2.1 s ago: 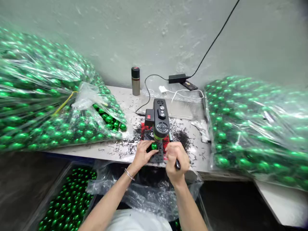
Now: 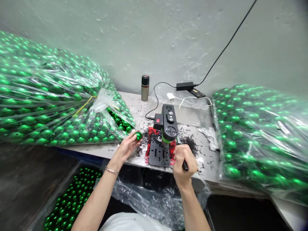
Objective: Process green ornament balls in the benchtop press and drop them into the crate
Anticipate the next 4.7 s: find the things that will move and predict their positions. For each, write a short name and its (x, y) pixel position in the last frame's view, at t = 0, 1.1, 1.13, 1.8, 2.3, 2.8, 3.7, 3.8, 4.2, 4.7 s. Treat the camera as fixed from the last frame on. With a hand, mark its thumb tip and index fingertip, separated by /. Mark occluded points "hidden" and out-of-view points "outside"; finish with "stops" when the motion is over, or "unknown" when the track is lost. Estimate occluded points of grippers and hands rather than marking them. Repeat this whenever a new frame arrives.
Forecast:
black press lever handle: (185, 166) (184, 167) (184, 166) (176, 171) (175, 171) (186, 165) (185, 166) stops
green ornament ball: (139, 136) (159, 151) (160, 151) (160, 150) (160, 151) (160, 149) hidden hidden hidden hidden
green ornament ball: hidden hidden hidden hidden hidden hidden (132, 127) (130, 128) (152, 151) (158, 148)
left hand: (137, 135)/(139, 131) (161, 154)/(162, 147) (161, 154)/(162, 147) (162, 153)/(161, 147) (162, 153)/(161, 147) (162, 154)/(160, 147) (133, 129)/(132, 125) (134, 128)/(132, 124) (153, 146)/(154, 147) (162, 151)/(160, 144)
right hand: (178, 151)/(175, 161) (178, 152)/(174, 162) (178, 152)/(174, 162) (174, 161)/(169, 165) (173, 162)/(168, 165) (181, 152)/(175, 161) (180, 150)/(175, 161) stops

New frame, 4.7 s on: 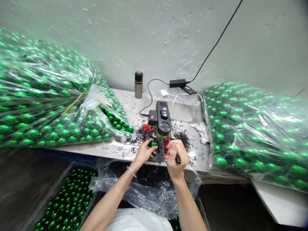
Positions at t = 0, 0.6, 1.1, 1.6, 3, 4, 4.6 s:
black press lever handle: (178, 158) (170, 163) (168, 164) (178, 158) (178, 159) (170, 164) (183, 154)
green ornament ball: (154, 144) (156, 146) (156, 146) (150, 175) hidden hidden hidden
left hand: (157, 146)/(155, 140) (158, 149)/(157, 142) (158, 149)/(157, 142) (146, 153)/(145, 144) (155, 149)/(155, 142) (156, 149)/(155, 143) (155, 154)/(154, 147)
right hand: (172, 145)/(168, 155) (168, 154)/(164, 159) (166, 156)/(162, 160) (173, 144)/(169, 154) (173, 146)/(168, 155) (168, 157)/(164, 159) (175, 141)/(170, 151)

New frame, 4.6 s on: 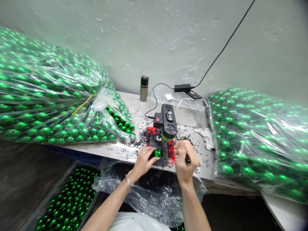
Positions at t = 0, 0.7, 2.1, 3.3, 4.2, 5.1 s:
black press lever handle: (188, 158) (183, 164) (181, 165) (175, 169) (183, 163) (181, 165)
green ornament ball: hidden (134, 131) (156, 146) (159, 149) (153, 181) hidden
left hand: (158, 158)/(158, 150) (131, 134)/(133, 129) (158, 149)/(157, 144) (161, 152)/(161, 146) (141, 144)/(141, 137) (139, 138)/(138, 129)
right hand: (180, 146)/(175, 155) (177, 150)/(173, 159) (176, 152)/(171, 160) (172, 161)/(168, 164) (178, 149)/(172, 158) (177, 152)/(171, 159)

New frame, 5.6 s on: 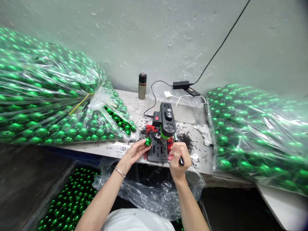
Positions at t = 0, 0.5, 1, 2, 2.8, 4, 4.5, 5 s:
black press lever handle: (181, 161) (187, 155) (182, 162) (185, 158) (182, 161) (181, 161) (181, 162) (175, 165)
green ornament ball: (148, 141) (157, 143) (159, 147) (158, 147) hidden hidden hidden hidden
green ornament ball: hidden hidden hidden hidden (134, 127) (157, 147) stops
left hand: (147, 140)/(148, 141) (158, 145)/(157, 140) (161, 150)/(160, 143) (161, 151)/(160, 144) (139, 130)/(137, 128) (158, 150)/(157, 143) (161, 150)/(159, 143) (161, 150)/(159, 144)
right hand: (177, 148)/(171, 156) (180, 141)/(176, 152) (177, 149)/(172, 156) (180, 147)/(174, 154) (177, 147)/(172, 156) (176, 148)/(171, 156) (176, 150)/(172, 157) (173, 158)/(168, 161)

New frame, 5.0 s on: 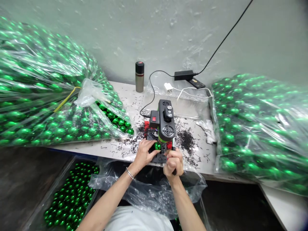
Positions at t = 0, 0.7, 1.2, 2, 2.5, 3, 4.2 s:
black press lever handle: (174, 170) (187, 167) (181, 169) stops
green ornament ball: (157, 146) (154, 156) hidden hidden hidden hidden hidden
green ornament ball: hidden (127, 134) (130, 133) (141, 146) (141, 149) (140, 152) (151, 144)
left hand: (159, 149)/(158, 142) (157, 163)/(155, 151) (136, 132)/(134, 129) (140, 140)/(145, 139) (140, 144)/(145, 140) (140, 147)/(145, 142) (153, 144)/(152, 137)
right hand: (172, 162)/(166, 164) (179, 149)/(173, 160) (176, 153)/(171, 163) (175, 154)/(170, 163) stops

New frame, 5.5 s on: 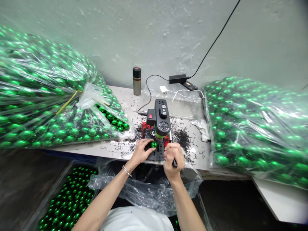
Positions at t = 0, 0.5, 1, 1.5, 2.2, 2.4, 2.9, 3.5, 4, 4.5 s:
green ornament ball: (154, 144) (155, 145) (155, 145) (155, 145) (156, 145) (156, 145) (150, 177) hidden hidden hidden
green ornament ball: hidden hidden hidden hidden hidden hidden (123, 125) (127, 125) (137, 137) (154, 144)
left hand: (155, 149)/(155, 141) (155, 149)/(156, 142) (155, 148)/(155, 141) (155, 148)/(155, 141) (155, 148)/(155, 142) (155, 148)/(155, 141) (156, 184)/(156, 170) (129, 128)/(130, 125) (139, 137)/(140, 136) (155, 147)/(155, 141)
right hand: (169, 150)/(165, 157) (168, 153)/(164, 158) (168, 154)/(163, 159) (167, 155)/(163, 159) (166, 156)/(162, 160) (172, 150)/(168, 159) (172, 147)/(169, 157) (171, 148)/(168, 159) stops

